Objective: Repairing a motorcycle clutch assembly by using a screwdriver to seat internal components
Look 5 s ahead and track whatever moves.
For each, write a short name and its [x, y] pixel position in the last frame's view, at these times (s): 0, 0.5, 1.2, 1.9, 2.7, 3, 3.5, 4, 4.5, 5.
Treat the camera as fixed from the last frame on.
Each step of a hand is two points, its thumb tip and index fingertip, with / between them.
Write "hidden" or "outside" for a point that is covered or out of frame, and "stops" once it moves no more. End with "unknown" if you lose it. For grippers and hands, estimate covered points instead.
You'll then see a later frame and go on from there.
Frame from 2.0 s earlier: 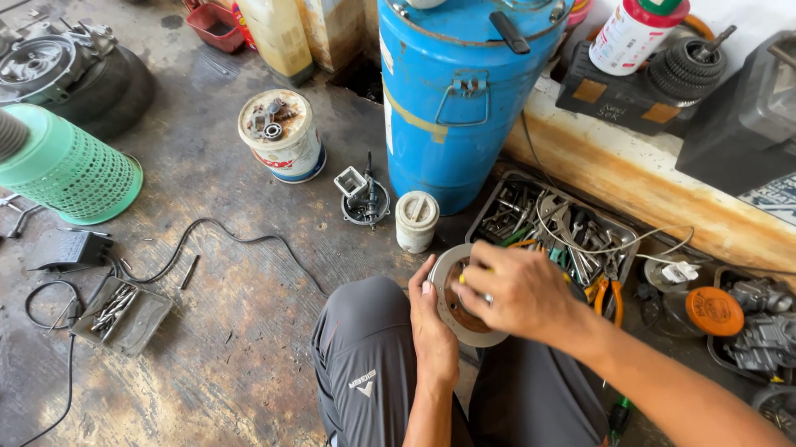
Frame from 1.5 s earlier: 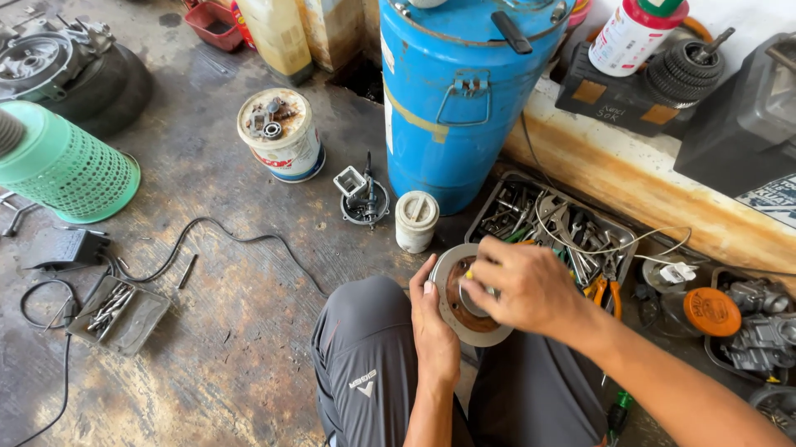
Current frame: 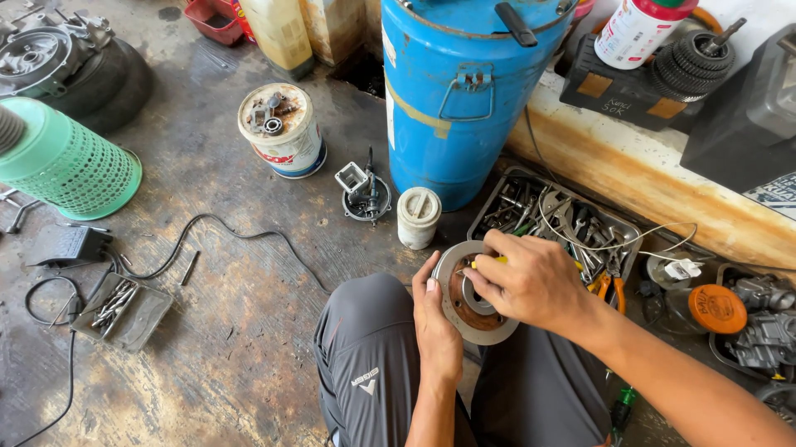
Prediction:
round metal clutch assembly: [478, 293] [476, 294] [478, 295] [495, 308] [489, 289] [493, 287] [484, 289] [482, 286] [490, 292] [482, 294]
yellow and black screwdriver: [490, 262] [492, 266] [492, 274] [551, 255] [514, 235] [504, 230] [518, 234] [502, 251] [504, 255] [501, 262]
left hand: [429, 286]/[439, 255] [429, 287]/[438, 255] [431, 288]/[440, 256] [419, 302]/[440, 265] [449, 275]/[439, 263] [462, 283]/[440, 243] [452, 272]/[439, 247] [438, 280]/[434, 266] [436, 280]/[449, 258] [428, 280]/[446, 250]
right hand: [473, 265]/[494, 272] [471, 270]/[488, 271] [473, 275]/[489, 279] [520, 262]/[520, 246] [492, 242]/[503, 235] [489, 237]/[497, 227] [513, 242]/[505, 211] [489, 260]/[498, 246] [481, 254]/[506, 252] [477, 259]/[501, 259]

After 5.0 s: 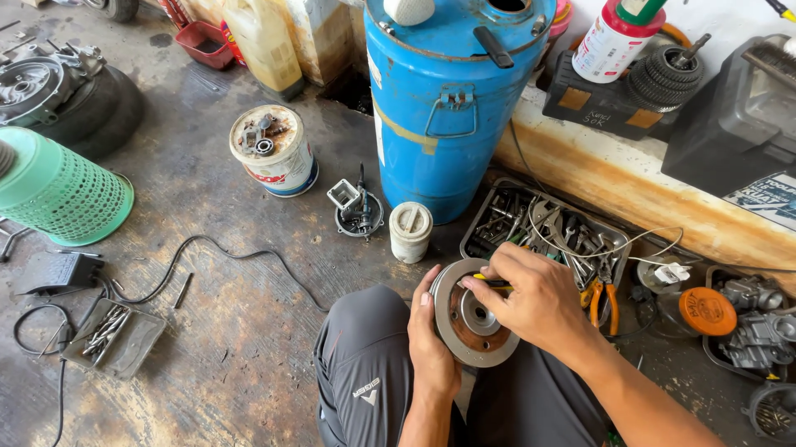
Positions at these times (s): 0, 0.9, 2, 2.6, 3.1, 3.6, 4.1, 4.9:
yellow and black screwdriver: [494, 282] [478, 292] [483, 286] [486, 275] [490, 278] [481, 287] [485, 289] [493, 284]
right hand: [470, 280]/[494, 280] [458, 291]/[482, 295] [462, 285]/[487, 291] [465, 275]/[492, 285] [465, 279]/[489, 287] [462, 287]/[487, 293] [462, 288]/[486, 294] [483, 283]/[480, 267]

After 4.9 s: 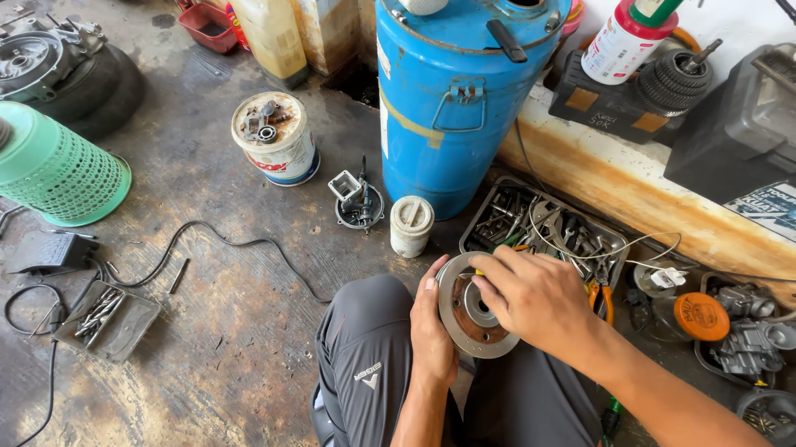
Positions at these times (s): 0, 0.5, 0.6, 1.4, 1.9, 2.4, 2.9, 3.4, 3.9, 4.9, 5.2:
right hand: [479, 273]/[477, 257] [476, 281]/[474, 268] [477, 284]/[481, 276] [472, 278]/[471, 272] [475, 274]/[478, 270] [476, 275]/[480, 274] [473, 289]/[474, 282] [473, 283]/[476, 279] [473, 279]/[477, 275] [472, 291]/[477, 288] [474, 298]/[477, 292]

